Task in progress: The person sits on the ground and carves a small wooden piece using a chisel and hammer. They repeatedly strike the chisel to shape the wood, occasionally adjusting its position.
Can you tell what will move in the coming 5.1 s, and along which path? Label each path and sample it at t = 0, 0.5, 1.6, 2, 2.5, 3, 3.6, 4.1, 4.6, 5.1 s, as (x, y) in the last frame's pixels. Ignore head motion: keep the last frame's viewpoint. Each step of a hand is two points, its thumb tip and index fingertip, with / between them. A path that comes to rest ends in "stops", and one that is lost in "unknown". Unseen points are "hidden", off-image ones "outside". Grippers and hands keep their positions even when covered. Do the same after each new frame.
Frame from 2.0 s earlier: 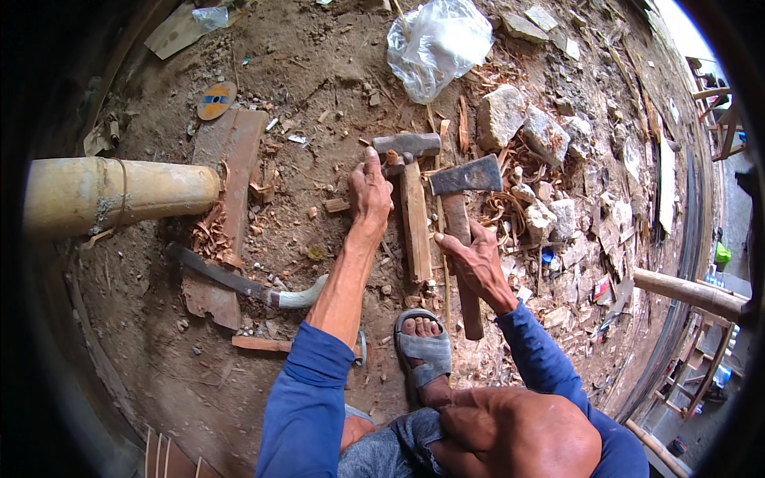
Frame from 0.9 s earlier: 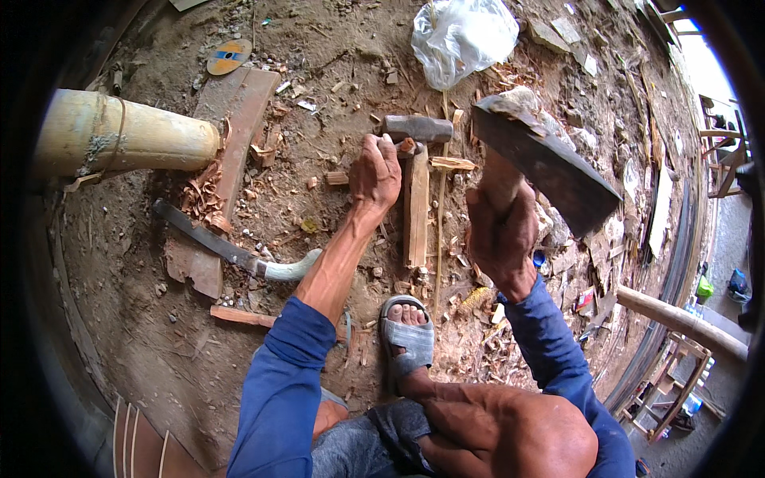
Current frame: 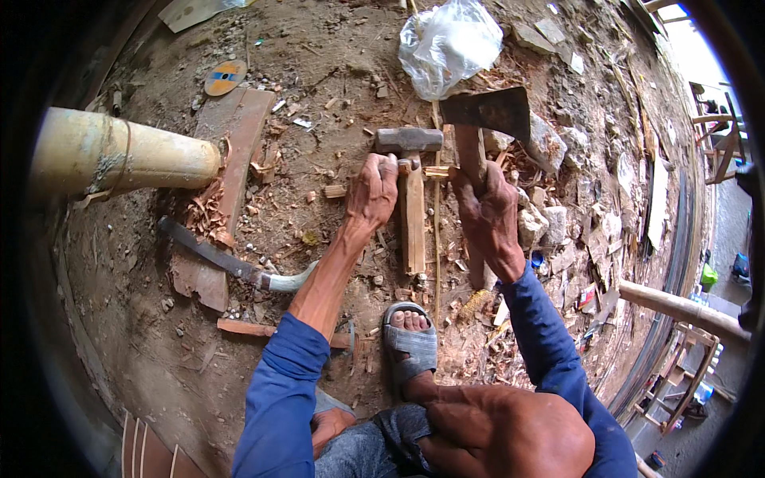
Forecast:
hatchet with wooden handle: (473, 155) (454, 180) (463, 165) (424, 177) (435, 158) (419, 174) (427, 173) (446, 162) (441, 177) (457, 191)
small ball-peen hammer head with wood stub: (403, 166) (394, 168) (390, 158) (382, 158) (390, 158) (385, 160) (387, 158) (378, 155) (387, 162) (385, 171)
left hand: (393, 159)/(385, 164) (388, 165)/(378, 161) (383, 168)/(372, 148) (383, 164)/(368, 142) (384, 163)/(371, 144) (388, 165)/(372, 141) (386, 168)/(372, 142) (386, 168)/(373, 142) (382, 174)/(375, 145) (377, 170)/(373, 160)
right hand: (457, 180)/(467, 179) (450, 204)/(460, 200) (452, 196)/(464, 167) (431, 195)/(445, 191) (442, 186)/(449, 176) (432, 181)/(441, 175) (431, 197)/(444, 191) (447, 185)/(462, 184) (448, 202)/(461, 194) (452, 210)/(456, 211)

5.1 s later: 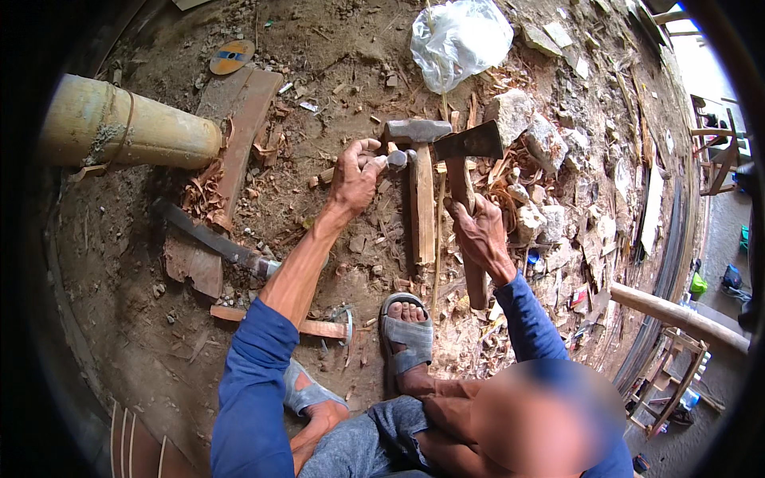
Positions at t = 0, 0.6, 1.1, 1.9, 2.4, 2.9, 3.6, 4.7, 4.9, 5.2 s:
hatchet with wooden handle: (461, 184) (443, 211) (409, 225) (401, 231) (394, 234) (385, 235) (411, 182) (357, 188) (431, 161) (355, 188)
small ball-peen hammer head with wood stub: (390, 160) (369, 179) (348, 194) (328, 195) (314, 198) (308, 197) (308, 179) stops
left hand: (381, 159)/(378, 148) (359, 179)/(360, 174) (329, 186)/(342, 184) (313, 202)/(327, 205) (301, 197)/(315, 198) (306, 208)/(300, 190) (301, 190)/(296, 183) stops
right hand: (456, 203)/(459, 204) (429, 228)/(440, 242) (396, 246)/(411, 256) (388, 253)/(404, 259) (387, 265)/(404, 254) (384, 262)/(396, 244) (404, 229)/(409, 222) (367, 224)/(377, 210) (385, 232)/(388, 215) (362, 226)/(380, 219)

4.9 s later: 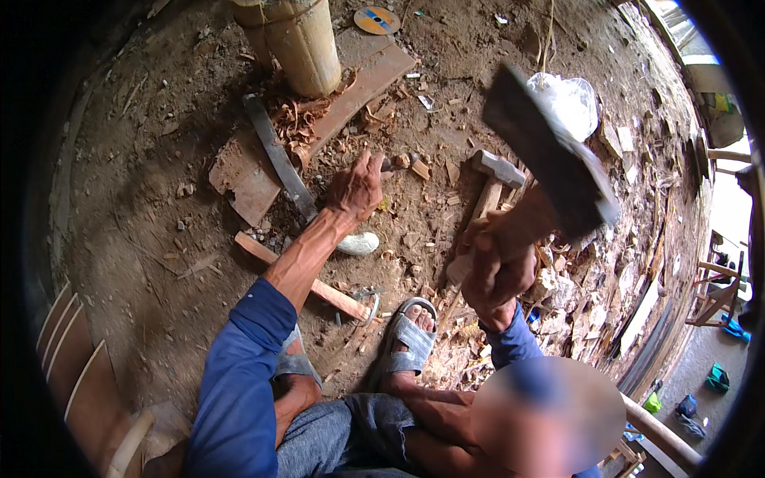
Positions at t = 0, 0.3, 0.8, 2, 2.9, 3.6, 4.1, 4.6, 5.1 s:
hatchet with wooden handle: (532, 197) (437, 190) (441, 198) (434, 188) (454, 210) (451, 202) (460, 193) (453, 197) (525, 199)
right hand: (474, 235)/(476, 223) (429, 224)/(445, 225) (431, 225)/(448, 226) (427, 214)/(443, 217) (445, 237)/(460, 232) (446, 230)/(465, 223) (453, 223)/(469, 219) (456, 226)/(472, 223) (475, 215)/(483, 218)

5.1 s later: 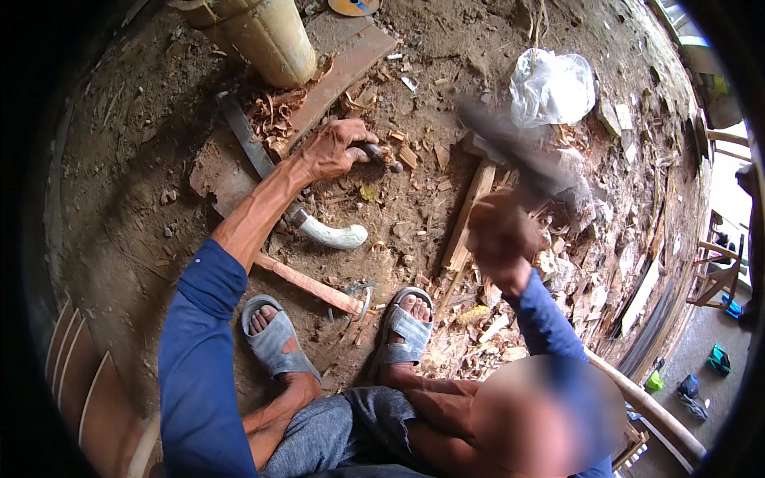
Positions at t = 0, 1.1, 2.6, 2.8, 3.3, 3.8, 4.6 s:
hatchet with wooden handle: (520, 185) (443, 181) (439, 196) (483, 182) (460, 178) (426, 197) (454, 213)
left hand: (360, 155)/(374, 141) (366, 157)/(375, 141) (363, 154)/(378, 140) (364, 153)/(377, 139) (364, 155)/(379, 140) (363, 157)/(373, 141) (370, 176)/(367, 160)
right hand: (466, 204)/(475, 206) (443, 204)/(463, 203) (435, 223)/(453, 219) (466, 217)/(479, 212) (446, 208)/(466, 208) (426, 222)/(445, 226) (438, 243)/(453, 234)

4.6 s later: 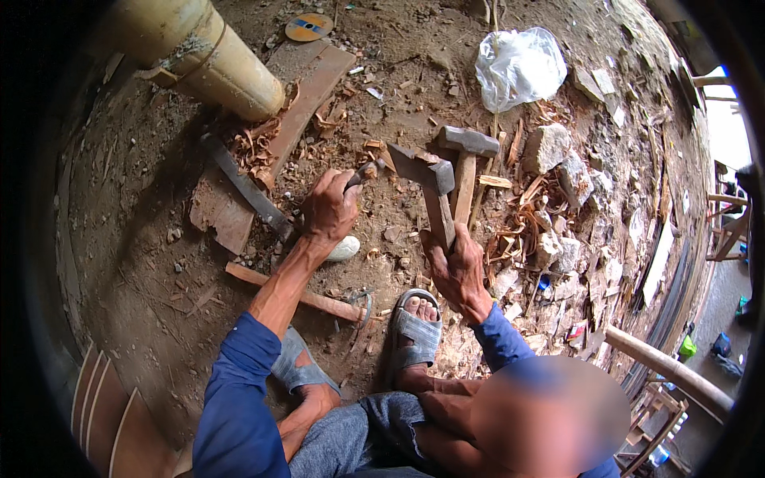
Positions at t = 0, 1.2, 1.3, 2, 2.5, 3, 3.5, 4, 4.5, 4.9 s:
hatchet with wooden handle: (438, 209) (440, 205) (438, 208) (419, 226) (426, 219) (426, 212) (453, 184) (425, 192) (421, 198) (426, 202)
left hand: (354, 188)/(350, 173) (381, 191)/(371, 167) (376, 188)/(368, 165) (342, 184)/(352, 168) (356, 183)/(360, 167) (356, 178)/(363, 163) (353, 174)/(370, 150) (355, 179)/(369, 140) (353, 171)/(364, 134) (353, 175)/(364, 133)
right hand: (426, 241)/(441, 230) (430, 232)/(441, 224) (431, 236)/(442, 227) (418, 256)/(428, 241) (423, 248)/(435, 227) (426, 240)/(439, 226) (445, 221)/(458, 205) (438, 224)/(454, 220) (433, 229)/(445, 217) (429, 231)/(442, 216)

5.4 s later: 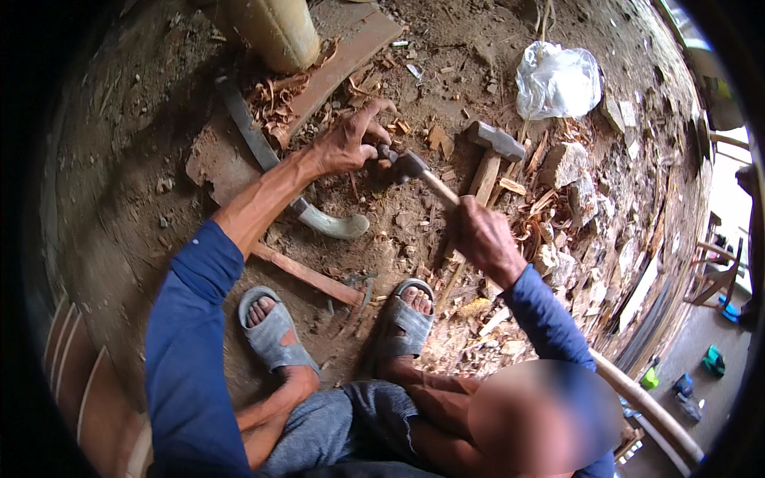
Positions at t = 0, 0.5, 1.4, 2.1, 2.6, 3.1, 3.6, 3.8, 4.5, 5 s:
hatchet with wooden handle: (438, 186) (463, 195) (447, 182) (472, 189) (450, 189) (459, 185) (467, 194) (477, 197) (471, 207) (534, 216)
small ball-peen hammer head with wood stub: (390, 157) (396, 160) (399, 159) (400, 160) (400, 160) (400, 152) (407, 168) (405, 174) stops
left hand: (373, 150)/(393, 107) (377, 152)/(399, 110) (385, 149)/(398, 107) (382, 146)/(395, 109) (385, 148)/(398, 110) (391, 145)/(402, 106) (393, 162)/(400, 126) (399, 173)/(394, 138) (400, 182)/(403, 147) (402, 184)/(397, 149)
right hand: (449, 217)/(463, 212) (453, 225)/(468, 212) (450, 217)/(469, 216) (459, 220)/(478, 217) (445, 223)/(465, 214) (458, 214)/(472, 215) (460, 224)/(471, 219) (470, 228)/(475, 221) (456, 233)/(473, 222) (465, 225)/(475, 220)

